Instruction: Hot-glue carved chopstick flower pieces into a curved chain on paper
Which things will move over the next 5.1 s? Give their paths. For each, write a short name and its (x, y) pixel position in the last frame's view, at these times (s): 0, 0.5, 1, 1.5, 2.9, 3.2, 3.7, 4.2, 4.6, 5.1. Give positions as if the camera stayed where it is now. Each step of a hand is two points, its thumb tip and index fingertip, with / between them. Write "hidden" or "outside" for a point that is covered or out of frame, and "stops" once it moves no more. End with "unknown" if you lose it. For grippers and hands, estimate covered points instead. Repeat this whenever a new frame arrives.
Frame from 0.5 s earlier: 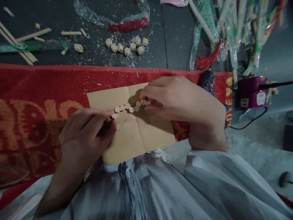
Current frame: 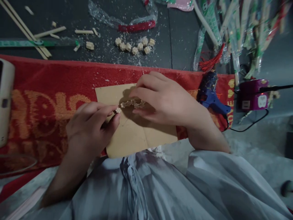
chain of carved wooden flowers: (133, 103) (128, 104) (127, 105) (126, 105) (126, 106) stops
left hand: (114, 111)/(117, 107) (116, 110)/(117, 108) (117, 111)/(118, 107) (116, 110)/(119, 107) (117, 110)/(119, 109) (116, 112)/(119, 109) (117, 111)/(121, 111) (114, 111)/(121, 109) (114, 113)/(124, 105) (115, 112)/(121, 108)
right hand: (133, 105)/(130, 100) (123, 105)/(122, 105) (125, 103)/(122, 105) (127, 103)/(121, 106) (124, 102)/(121, 104) (127, 104)/(119, 105) (127, 105)/(120, 106) (128, 105)/(122, 106) stops

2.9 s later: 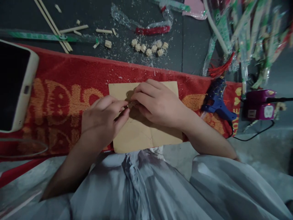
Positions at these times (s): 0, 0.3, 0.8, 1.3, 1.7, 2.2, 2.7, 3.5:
left hand: (126, 106)/(127, 106) (126, 107)/(129, 105) (126, 107)/(130, 107) (124, 107)/(131, 106) (122, 109)/(133, 102) (124, 107)/(131, 105) stops
right hand: (134, 99)/(130, 101) (136, 101)/(129, 101) (137, 101)/(130, 103) (138, 101)/(132, 103) (138, 102)/(132, 104) (137, 102)/(132, 104) (137, 102)/(132, 103) (137, 104)/(132, 103)

